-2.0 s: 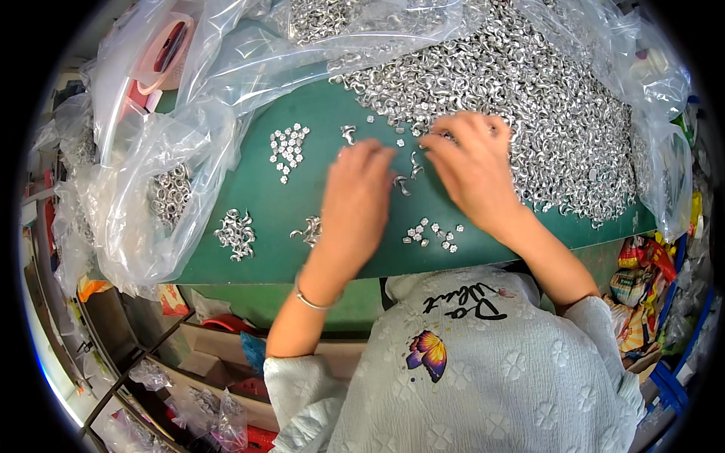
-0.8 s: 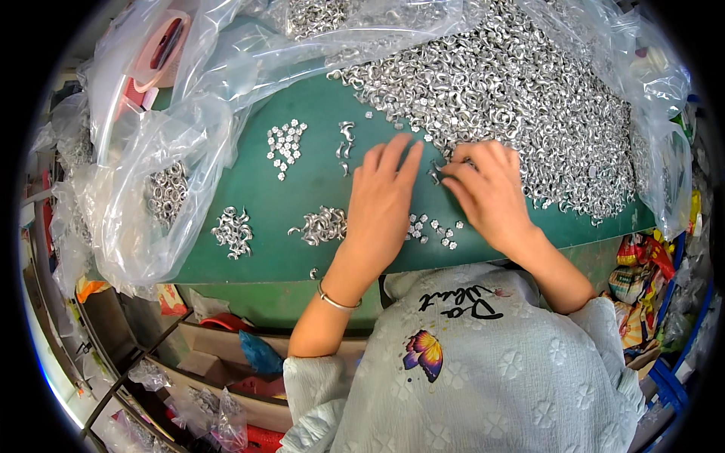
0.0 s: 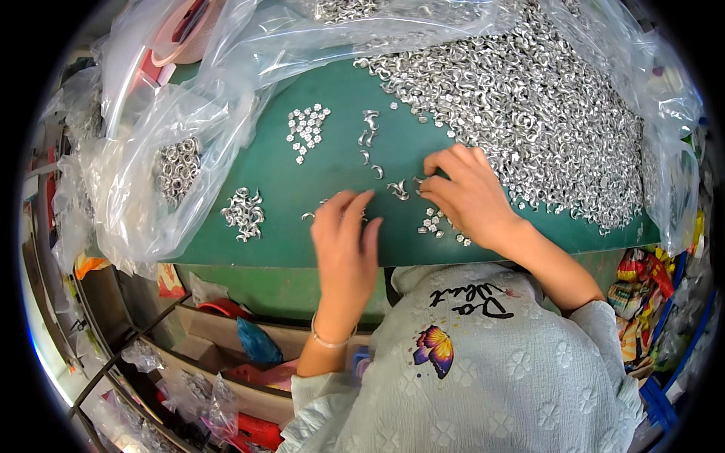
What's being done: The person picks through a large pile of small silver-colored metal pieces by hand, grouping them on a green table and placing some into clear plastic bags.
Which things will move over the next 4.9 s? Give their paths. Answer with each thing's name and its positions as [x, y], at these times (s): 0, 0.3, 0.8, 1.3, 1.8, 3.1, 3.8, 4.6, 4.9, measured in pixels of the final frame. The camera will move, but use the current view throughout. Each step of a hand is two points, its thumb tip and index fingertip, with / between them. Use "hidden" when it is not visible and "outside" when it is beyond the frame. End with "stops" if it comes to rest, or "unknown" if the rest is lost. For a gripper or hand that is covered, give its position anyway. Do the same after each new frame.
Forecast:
bunch of curved silver pieces: [337, 210] [337, 210] [337, 210] [364, 204] [371, 208] stops
left hand: [373, 221]/[366, 191] [333, 256]/[324, 246] [308, 218]/[297, 193] [379, 216]/[368, 189] [367, 163]/[376, 136] [367, 190]/[376, 175] [400, 159]/[393, 146] [390, 175]/[392, 161] [373, 173]/[372, 153]
right hand: [428, 198]/[428, 190] [443, 172]/[445, 167] [409, 193]/[409, 188] [402, 154]/[400, 143] [435, 141]/[417, 124] [412, 154]/[405, 138] [421, 150]/[417, 130] [432, 173]/[423, 153] [403, 184]/[390, 167]

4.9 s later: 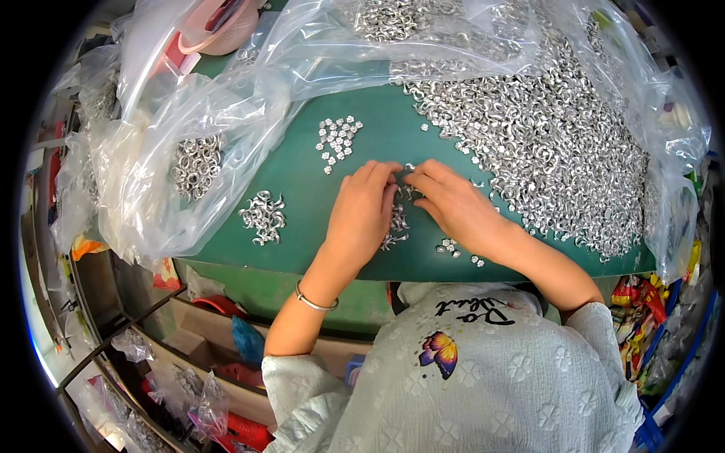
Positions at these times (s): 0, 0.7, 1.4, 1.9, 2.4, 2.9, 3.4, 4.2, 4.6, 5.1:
bunch of curved silver pieces: [395, 224] [395, 224] [395, 224] [395, 224] [395, 224] [395, 224] [395, 224] [392, 222] [377, 222] [362, 241]
left hand: [395, 191]/[397, 172] [369, 185]/[369, 164] [338, 201]/[336, 191] [346, 211]/[346, 190] [323, 207]/[312, 192] [303, 205]/[296, 203] [355, 202]/[351, 193] [372, 224]/[378, 195] [343, 289]/[368, 289] [349, 238]/[394, 241]
right hand: [423, 204]/[412, 186] [417, 163]/[400, 142] [371, 183]/[367, 171] [380, 192]/[361, 178] [398, 165]/[385, 141] [404, 177]/[392, 165] [410, 192]/[396, 182] [428, 210]/[409, 193] [385, 240]/[370, 197] [366, 270]/[347, 242]

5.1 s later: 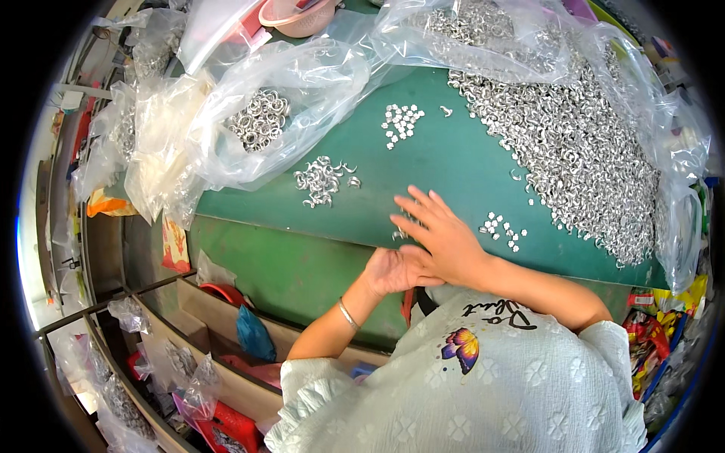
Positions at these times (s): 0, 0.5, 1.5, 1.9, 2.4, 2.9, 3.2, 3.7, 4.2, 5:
bunch of curved silver pieces: [403, 226] [416, 275] hidden hidden hidden hidden hidden hidden hidden hidden
small bunch of silver flower pieces: [502, 231] [502, 231] [502, 231] [481, 229] [492, 239] [498, 229] [502, 223] [509, 212] [653, 107] hidden
left hand: [390, 224]/[434, 230] [413, 254]/[427, 256] [619, 91]/[613, 81] [459, 265]/[483, 277] [469, 236]/[507, 261] [457, 235]/[501, 242] [469, 258]/[485, 264] [523, 193]/[529, 188] [665, 103]/[665, 106] [613, 170]/[625, 165]
right hand: [407, 251]/[393, 220] [449, 295]/[439, 283] [602, 146]/[603, 124] [485, 255]/[478, 217] [504, 266]/[509, 225] [474, 279]/[460, 244] [486, 312]/[471, 296] [578, 235]/[579, 224] [605, 225]/[606, 217] [560, 257]/[572, 220]

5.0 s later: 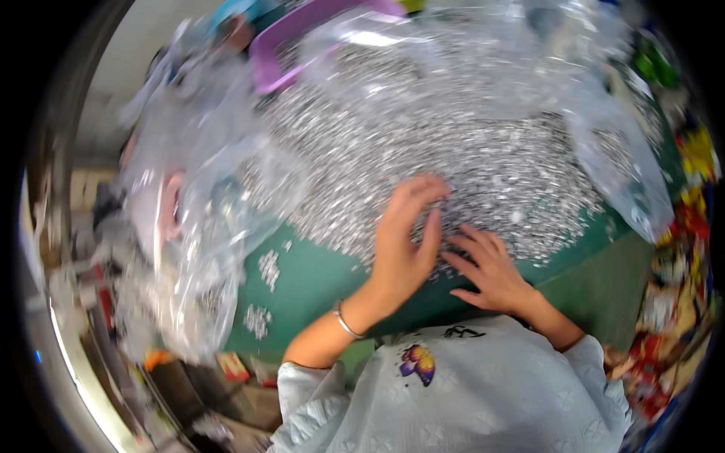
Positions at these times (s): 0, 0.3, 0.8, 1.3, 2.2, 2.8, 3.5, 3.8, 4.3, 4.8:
larger bunch of silver flower pieces: [268, 268] [268, 268] [278, 273] [302, 302] [372, 315] [416, 320] [383, 346] [375, 340] [363, 348] [365, 350]
left hand: [427, 210]/[441, 191] [329, 299]/[320, 284] [284, 276]/[265, 261] [361, 329]/[389, 328] [395, 306]/[405, 305] [418, 296]/[425, 307] [377, 327]/[389, 325] [370, 328]/[369, 314] [348, 333]/[356, 324] [352, 336]/[356, 322]
right hand: [456, 291]/[444, 257] [417, 297]/[395, 266] [279, 262]/[270, 247] [315, 309]/[299, 295] [393, 355]/[382, 355] [439, 305]/[425, 291] [412, 278]/[402, 263] [440, 246]/[438, 227] [436, 309]/[424, 296] [415, 309]/[406, 302]

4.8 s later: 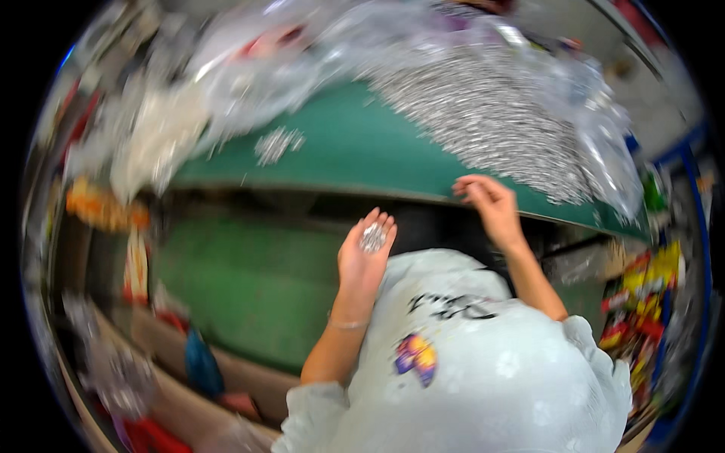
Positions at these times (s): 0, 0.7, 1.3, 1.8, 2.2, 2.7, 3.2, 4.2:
larger bunch of silver flower pieces: [373, 238] [558, 83] hidden hidden hidden hidden hidden hidden
bunch of silver hook pieces: [276, 145] [276, 145] [276, 145] [276, 145] [283, 144] [289, 136] [289, 136] [297, 135]
left hand: [362, 220]/[374, 210] [559, 67]/[559, 76] [557, 98]/[560, 97] [362, 208]/[359, 195] [269, 151]/[256, 145] [284, 189]/[272, 177] [290, 208]/[289, 204] [285, 148]/[292, 125]
right hand: [469, 186]/[458, 183] [527, 191]/[528, 182] [528, 189]/[529, 180] [442, 188]/[429, 181] [294, 130]/[290, 121] [319, 122]/[306, 120] [311, 129]/[298, 126] [335, 117]/[337, 119]

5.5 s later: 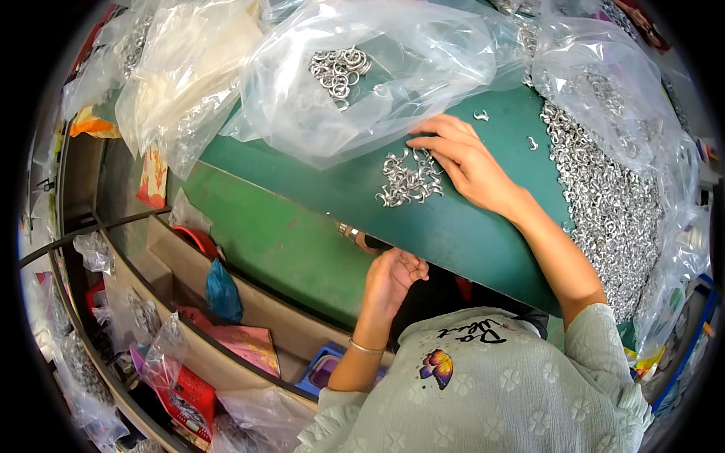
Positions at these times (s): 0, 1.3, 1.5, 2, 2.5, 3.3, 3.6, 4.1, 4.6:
bunch of silver hook pieces: [410, 178] [375, 247] [393, 258] [450, 294] [582, 155] [594, 103] [588, 130] [575, 172] [571, 187]
left hand: [396, 245]/[409, 262] [374, 226]/[397, 235] [377, 227]/[395, 233] [451, 253]/[456, 269] [553, 102]/[561, 109] [572, 64]/[563, 57] [567, 90]/[561, 87] [561, 135]/[557, 134] [557, 153]/[560, 157]
right hand: [432, 158]/[414, 143] [385, 292]/[366, 272] [385, 293]/[368, 282] [490, 273]/[485, 265] [511, 272]/[508, 263] [509, 276]/[507, 269] stops

